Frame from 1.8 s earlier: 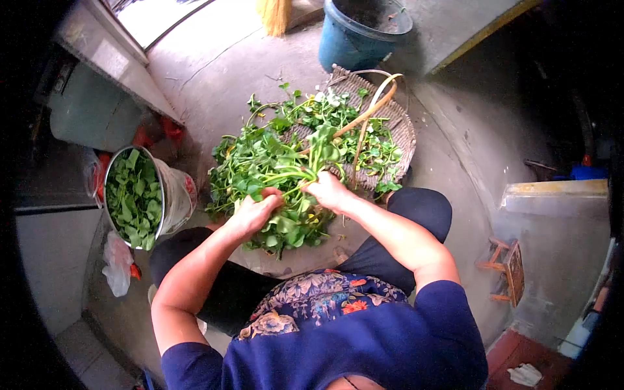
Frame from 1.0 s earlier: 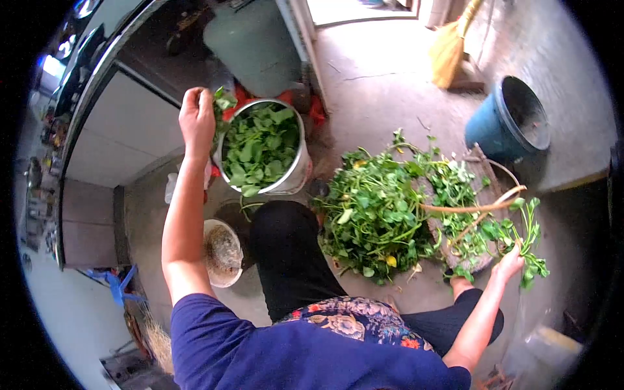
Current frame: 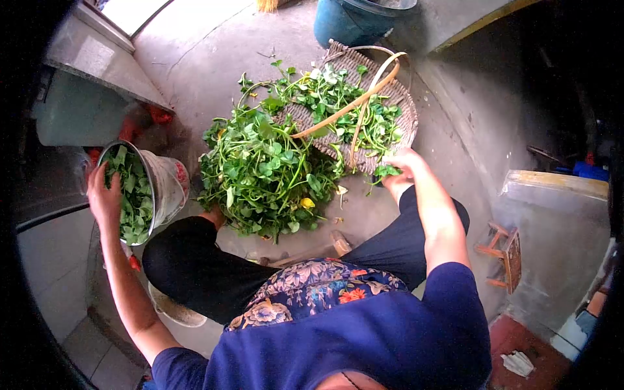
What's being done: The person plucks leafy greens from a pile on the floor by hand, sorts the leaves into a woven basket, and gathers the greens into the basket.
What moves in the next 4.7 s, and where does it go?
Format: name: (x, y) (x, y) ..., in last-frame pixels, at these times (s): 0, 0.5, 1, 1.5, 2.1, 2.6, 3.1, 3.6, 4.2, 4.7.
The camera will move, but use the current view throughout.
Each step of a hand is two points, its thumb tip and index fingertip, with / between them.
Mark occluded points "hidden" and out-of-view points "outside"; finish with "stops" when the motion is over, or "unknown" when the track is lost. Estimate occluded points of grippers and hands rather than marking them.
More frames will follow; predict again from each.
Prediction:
woven basket with handles: (359, 109) (359, 109) (360, 112) (368, 105) (386, 102) stops
large pile of leafy vines: (265, 171) (265, 171) (265, 171) (265, 171) (265, 171) (265, 171) (267, 158) (263, 159) (274, 156) (284, 132)
leafy vine stem: (388, 172) (409, 94) hidden hidden hidden hidden hidden hidden hidden hidden
left hand: (113, 174)/(104, 162) (220, 172)/(217, 160) (301, 167)/(305, 145) (272, 166)/(266, 148) (214, 177)/(207, 186) (217, 172)/(211, 186) (228, 159)/(233, 168) (221, 155)/(210, 164) (259, 162)/(259, 160) (257, 109)/(264, 107)
right hand: (385, 157)/(387, 157) (398, 104)/(402, 101) (381, 75)/(378, 77) (432, 71)/(430, 81) (357, 165)/(358, 167) (344, 164)/(364, 175) (298, 139)/(304, 133) (286, 159)/(308, 131) (295, 157)/(294, 147) (319, 163)/(313, 156)

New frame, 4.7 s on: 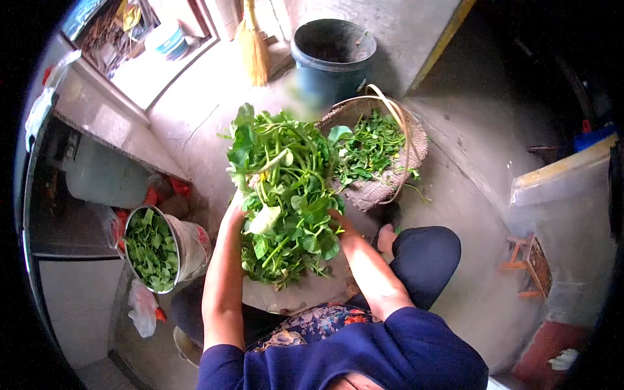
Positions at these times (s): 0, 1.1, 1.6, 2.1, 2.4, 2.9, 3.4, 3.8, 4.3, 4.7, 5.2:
large pile of leafy vines: (285, 195) (374, 138) stops
small bunch of leafy vines: hidden (297, 261) (297, 261) (291, 233) (300, 181) (301, 183) (319, 182) (383, 146) hidden hidden hidden
left hand: (258, 178)/(264, 175) (358, 121)/(355, 114) (260, 256)/(256, 265) (278, 239)/(276, 252) (301, 188)/(299, 188) (297, 150)/(291, 140) (308, 189)/(308, 185) (389, 130)/(384, 122) (360, 141)/(359, 123) (268, 186)/(265, 180) (291, 263)/(288, 261)
right hand: (319, 218)/(314, 213) (396, 147)/(398, 151) (338, 204)/(352, 194) (311, 210)/(317, 222) (306, 183)/(320, 186) (303, 194)/(329, 190) (309, 183)/(316, 183) (395, 129)/(403, 128) (374, 119)/(385, 109) (382, 115)/(402, 107) (350, 259)/(338, 242)

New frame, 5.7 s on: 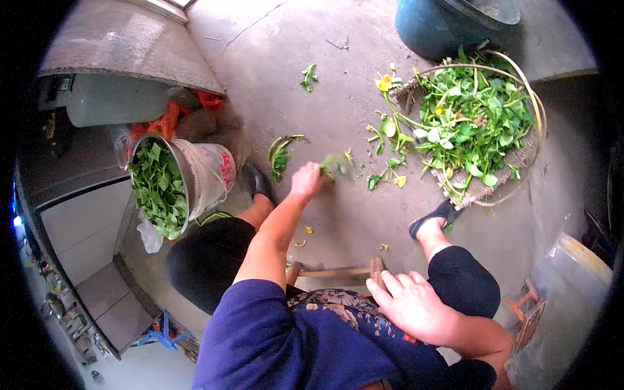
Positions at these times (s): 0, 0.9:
small clump of stem scraps: (331, 166) (396, 181)
left hand: (320, 177)/(316, 173) (393, 176)/(394, 170)
right hand: (391, 304)/(376, 279) (419, 311)/(408, 287)

